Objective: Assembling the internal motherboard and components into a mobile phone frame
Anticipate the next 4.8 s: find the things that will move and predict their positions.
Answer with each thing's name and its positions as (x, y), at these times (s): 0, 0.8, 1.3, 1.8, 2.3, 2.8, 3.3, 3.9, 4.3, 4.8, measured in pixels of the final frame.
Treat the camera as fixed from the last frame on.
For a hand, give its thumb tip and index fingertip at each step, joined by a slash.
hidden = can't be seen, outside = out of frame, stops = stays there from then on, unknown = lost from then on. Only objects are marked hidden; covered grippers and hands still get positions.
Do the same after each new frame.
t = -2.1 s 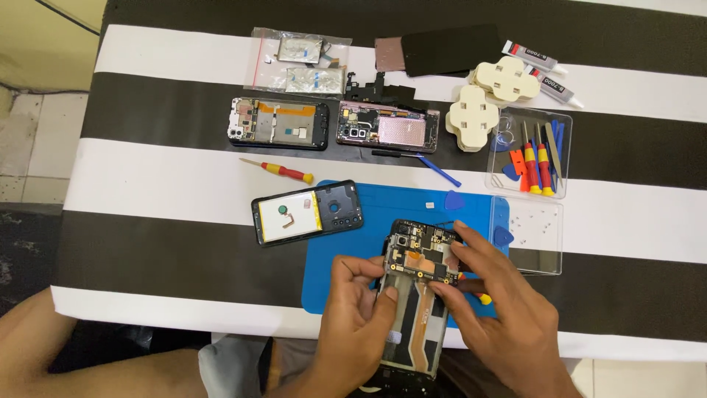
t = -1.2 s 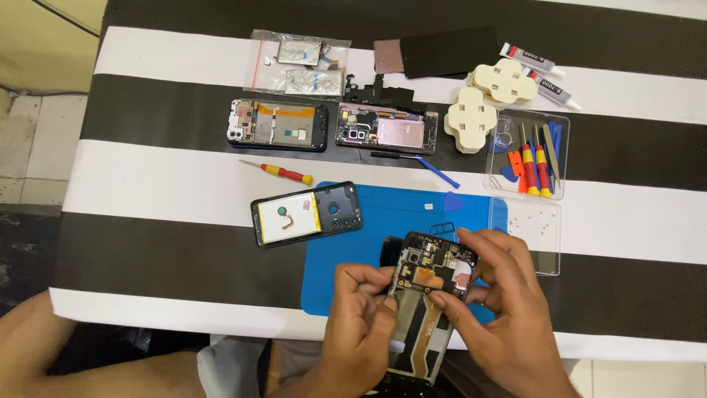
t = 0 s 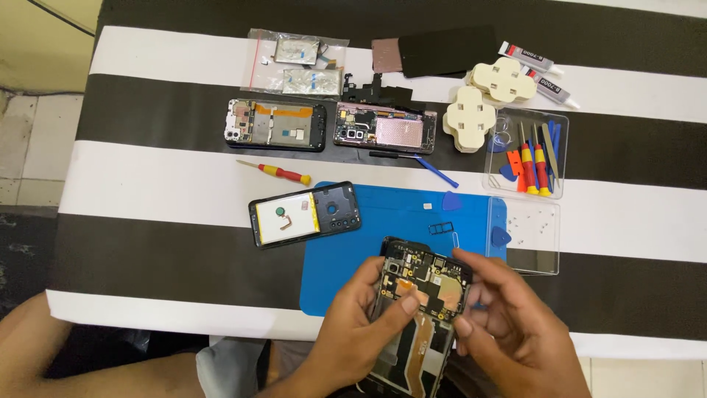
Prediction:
black phone frame with copper ribbon cable: (418, 323) (415, 332) (421, 329) (422, 325) (420, 323) (418, 333) (415, 330) (407, 285) (397, 198) (394, 197)
phone motherboard: (425, 282) (420, 287) (424, 286) (423, 275) (424, 278) (427, 295) (423, 292) (409, 243) (399, 158) (399, 163)
left hand: (417, 295)/(418, 272) (423, 311)/(408, 282) (423, 311)/(410, 278) (421, 299)/(412, 273) (419, 300)/(409, 272) (409, 317)/(407, 265) (412, 300)/(412, 268) (403, 251)/(401, 238) (392, 163)/(392, 149) (398, 170)/(390, 150)
right hand: (456, 326)/(455, 252) (454, 337)/(451, 281) (451, 328)/(450, 264) (450, 304)/(466, 239) (440, 304)/(476, 230) (443, 335)/(450, 264) (436, 326)/(436, 267) (434, 249)/(435, 205) (424, 157)/(424, 124) (411, 169)/(416, 126)

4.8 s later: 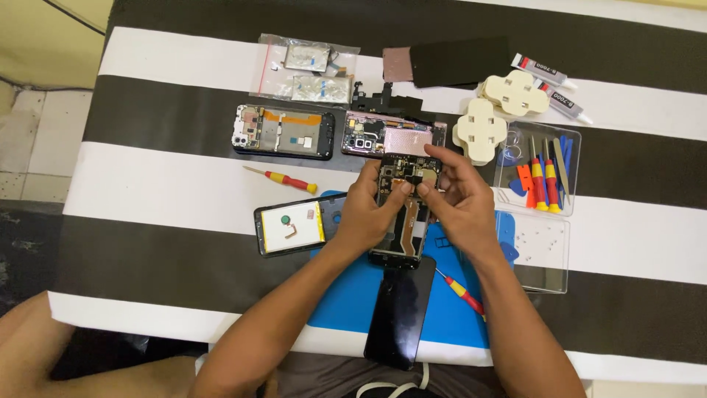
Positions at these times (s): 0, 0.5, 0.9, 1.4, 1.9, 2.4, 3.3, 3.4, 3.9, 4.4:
black phone frame with copper ribbon cable: (403, 211) (410, 213) (425, 193) (421, 193) (417, 194) (416, 198) (409, 201) (409, 201) (406, 206) (404, 212)
phone motherboard: (410, 177) (416, 180) (440, 157) (436, 156) (430, 161) (428, 163) (422, 167) (419, 168) (415, 173) (412, 179)
left hand: (408, 184)/(400, 163) (413, 189)/(403, 170) (403, 188)/(400, 182) (395, 184)/(395, 183) (390, 191)/(396, 204) (411, 194)/(405, 193) (405, 192)/(400, 192) (401, 191)/(394, 185) (403, 184)/(407, 173) (407, 186)/(405, 182)
right hand: (422, 184)/(429, 141) (419, 181)/(431, 137) (451, 161)/(464, 132) (453, 159)/(458, 133) (444, 162)/(448, 137) (438, 164)/(443, 138) (422, 171)/(429, 137) (406, 177)/(424, 136) (417, 176)/(423, 143) (419, 177)/(421, 151)

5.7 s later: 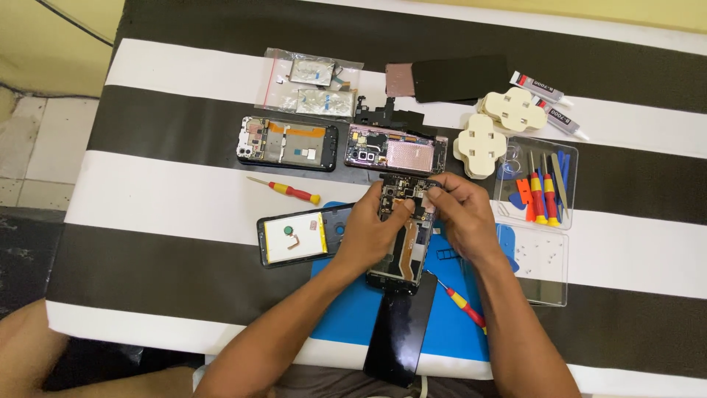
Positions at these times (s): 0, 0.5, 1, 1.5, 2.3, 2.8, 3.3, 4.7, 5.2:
black phone frame with copper ribbon cable: (402, 234) (404, 239) (431, 233) (436, 259) (433, 246) (427, 254) (385, 225) stops
phone motherboard: (410, 199) (413, 203) (424, 233) (425, 265) (423, 250) hidden hidden hidden hidden
left hand: (408, 199)/(406, 195) (413, 204)/(408, 203) (429, 240)/(424, 225) (434, 269)/(422, 250) (433, 259)/(422, 236) (422, 273)/(418, 256) (419, 258)/(424, 261) (419, 245)/(425, 252) (408, 246)/(421, 247)
right hand: (430, 188)/(420, 187) (416, 194)/(414, 188) (440, 231)/(433, 217) (448, 265)/(439, 252) (458, 252)/(444, 239) (451, 256)/(443, 247) (466, 248)/(461, 263) (461, 245)/(459, 249) (452, 256)/(460, 242)

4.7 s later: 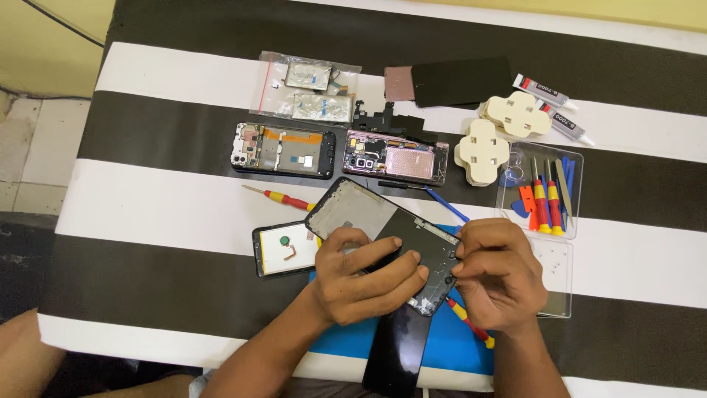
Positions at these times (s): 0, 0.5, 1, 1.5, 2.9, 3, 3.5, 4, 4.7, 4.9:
black phone frame with copper ribbon cable: (384, 243) (387, 244) (405, 271) (405, 273) (403, 264) (402, 264) (402, 269) (400, 277) (398, 289) (399, 288)
phone motherboard: hidden hidden (416, 240) (421, 243) (416, 221) (417, 220) (412, 231) (407, 225) (425, 224) (432, 223)
left hand: (417, 265)/(423, 274) (405, 266)/(419, 267) (418, 248)/(413, 233) (420, 244)/(414, 240) (410, 230)/(414, 220) (395, 231)/(416, 230) (391, 216)/(411, 228) (376, 210)/(415, 226) (360, 216)/(413, 225) (355, 219)/(412, 201)
right hand: (461, 264)/(459, 268) (452, 277)/(460, 261) (446, 239)/(458, 218) (440, 231)/(436, 223) (416, 247)/(429, 194) (418, 247)/(430, 194) (416, 256)/(423, 201) (415, 250)/(413, 221) (432, 250)/(441, 236) (440, 250)/(447, 234)

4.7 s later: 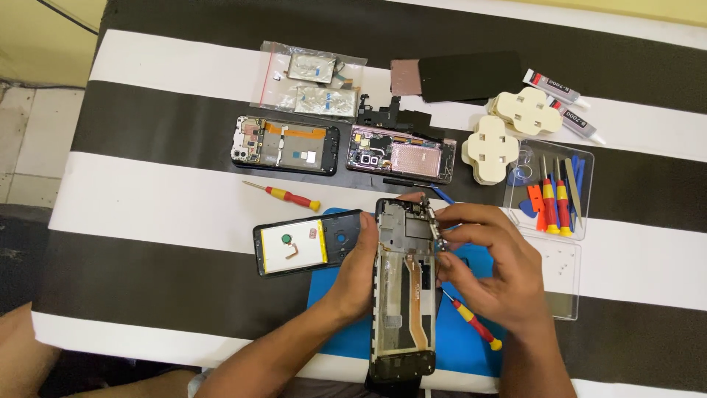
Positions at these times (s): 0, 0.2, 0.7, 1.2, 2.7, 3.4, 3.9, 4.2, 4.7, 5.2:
black phone frame with copper ribbon cable: (403, 290) (406, 291) (406, 296) (408, 297) (410, 306) (413, 305) (414, 305) (415, 305) (405, 306) (405, 285)
phone motherboard: (434, 226) (441, 224) (447, 232) (438, 238) (421, 247) (430, 243) (427, 247) (419, 245) (418, 249) (423, 235)
left hand: (365, 215)/(419, 225) (362, 219)/(419, 200) (375, 237)/(416, 205) (393, 236)/(423, 209) (413, 245)/(431, 221) (410, 239)/(418, 224) (409, 251)/(419, 218) (408, 255)/(417, 221) (384, 246)/(435, 220) (396, 260)/(423, 251)
right hand: (442, 253)/(451, 238) (449, 252)/(457, 236) (454, 260)/(462, 231) (436, 270)/(443, 207) (427, 277)/(438, 208) (436, 271)/(445, 201) (437, 276)/(455, 200) (425, 271)/(439, 201) (424, 276)/(432, 224) (430, 263)/(435, 217)

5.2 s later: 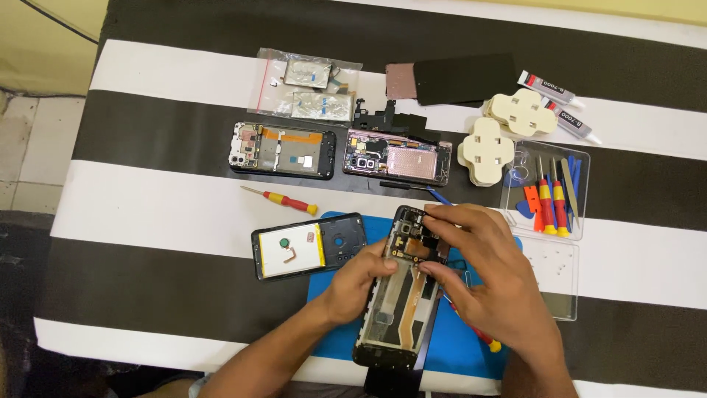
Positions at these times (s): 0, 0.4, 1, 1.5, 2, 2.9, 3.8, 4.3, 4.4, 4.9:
black phone frame with copper ribbon cable: (402, 287) (403, 283) (406, 285) (409, 284) (404, 277) (404, 278) (402, 276) (401, 271) (402, 269) (411, 267)
phone motherboard: (416, 238) (418, 237) (417, 239) (419, 241) (416, 241) (416, 241) (408, 234) (404, 228) (405, 225) (412, 224)
left hand: (393, 263)/(419, 253) (391, 270)/(421, 255) (404, 279)/(415, 266) (413, 259)/(420, 234) (390, 242)/(406, 252) (391, 242)/(412, 248) (372, 233)/(385, 220) (375, 226)/(396, 220) (377, 225)/(399, 217) (402, 245)/(404, 208)
right hand: (424, 266)/(428, 220) (422, 265)/(427, 219) (423, 264)/(419, 216) (427, 264)/(423, 218) (422, 266)/(418, 222) (420, 268)/(431, 216) (439, 275)/(455, 235) (428, 257)/(436, 224) (428, 250)/(436, 220) (430, 250)/(439, 204)

